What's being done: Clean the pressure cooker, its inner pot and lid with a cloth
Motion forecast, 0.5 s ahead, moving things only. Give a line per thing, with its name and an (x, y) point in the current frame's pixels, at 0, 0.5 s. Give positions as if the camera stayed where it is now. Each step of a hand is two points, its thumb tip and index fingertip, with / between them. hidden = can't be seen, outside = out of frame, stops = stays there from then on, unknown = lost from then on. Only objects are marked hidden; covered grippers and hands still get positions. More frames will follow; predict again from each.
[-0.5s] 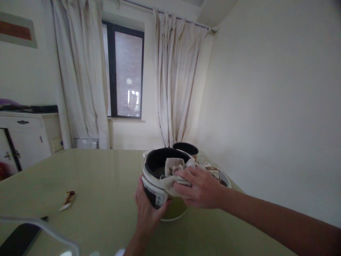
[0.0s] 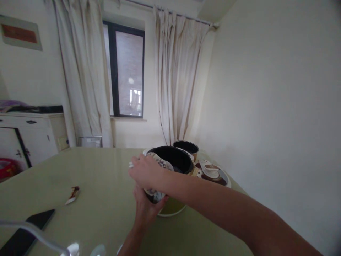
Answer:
patterned beige cloth: (159, 166) (168, 168)
right hand: (135, 175)/(137, 175) (142, 183)/(145, 183)

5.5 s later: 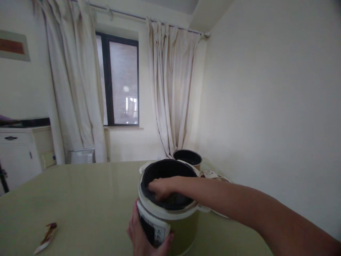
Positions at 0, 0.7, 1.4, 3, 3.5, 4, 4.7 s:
patterned beige cloth: hidden (180, 194) (179, 191) hidden (159, 168) (165, 177) (179, 199)

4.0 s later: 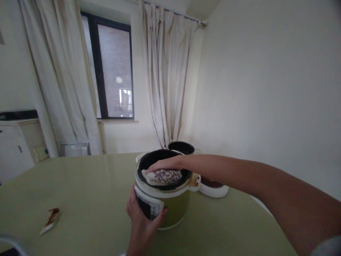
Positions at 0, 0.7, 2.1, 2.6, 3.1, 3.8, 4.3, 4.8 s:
patterned beige cloth: (159, 164) (171, 181) (151, 164) (170, 180) (178, 174) (177, 177) (149, 171) (149, 172)

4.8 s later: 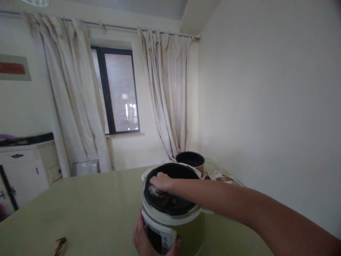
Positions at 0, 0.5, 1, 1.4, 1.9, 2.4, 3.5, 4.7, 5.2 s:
patterned beige cloth: (157, 191) (186, 193) (186, 192) (194, 179) (192, 197) (155, 203) (174, 205) (166, 198) (190, 193)
right hand: (149, 184)/(151, 186) (182, 194)/(180, 190) (185, 191)/(184, 187) (196, 190)/(189, 184) (198, 203)/(184, 193) (153, 222)/(148, 199) (165, 213)/(163, 198) (161, 200)/(155, 199) (182, 197)/(184, 193)

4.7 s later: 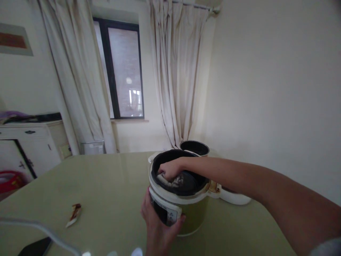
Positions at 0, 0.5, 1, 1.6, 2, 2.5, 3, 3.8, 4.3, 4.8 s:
patterned beige cloth: (172, 181) (195, 178) (238, 193) (231, 234) (239, 235) stops
gold inner pot with black lining: (194, 149) (194, 149) (194, 149) (194, 149) (194, 149) (195, 150) (201, 131) (182, 165) (188, 177) (188, 177)
white and brown cooker lid: (232, 194) (232, 194) (232, 194) (232, 194) (232, 194) (232, 194) (232, 194) (232, 194) (232, 194) (229, 181)
left hand: (176, 209)/(147, 189) (174, 208)/(145, 188) (190, 200)/(180, 188) (193, 196)/(181, 197) (168, 204)/(153, 181) (167, 219)/(143, 197) unknown
right hand: (166, 182)/(161, 181) (186, 181)/(188, 177) (247, 188)/(244, 179) (236, 223)/(237, 203) (244, 212)/(244, 199) (196, 160)/(196, 155) (202, 139)/(206, 142) (196, 176)/(202, 173) (223, 168)/(214, 161) (236, 187)/(232, 180)

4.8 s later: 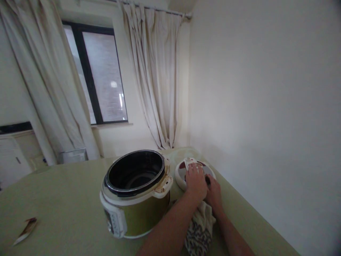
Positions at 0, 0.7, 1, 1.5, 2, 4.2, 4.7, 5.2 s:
green and white pressure cooker body: (136, 199) (136, 199) (136, 199) (136, 199) (136, 199) (136, 209) (136, 211) (142, 207)
patterned beige cloth: (199, 228) (199, 228) (199, 228) (199, 228) (199, 228) (199, 228) (199, 228) (185, 211)
white and brown cooker lid: (196, 176) (199, 171) (206, 160) (148, 155) (138, 170) (142, 172) stops
left hand: (202, 176)/(201, 169) (201, 160)/(198, 158) (215, 151)/(208, 143) (157, 135)/(148, 132) (144, 149)/(138, 148) (102, 162)/(117, 158) (102, 212)/(104, 186) (119, 231)/(116, 190)
right hand: (203, 181)/(202, 174) (214, 174)/(219, 168) (224, 174)/(232, 164) (177, 148)/(172, 140) (154, 161)/(155, 153) (124, 155)/(138, 148) (189, 197)/(189, 186) (185, 199)/(180, 184)

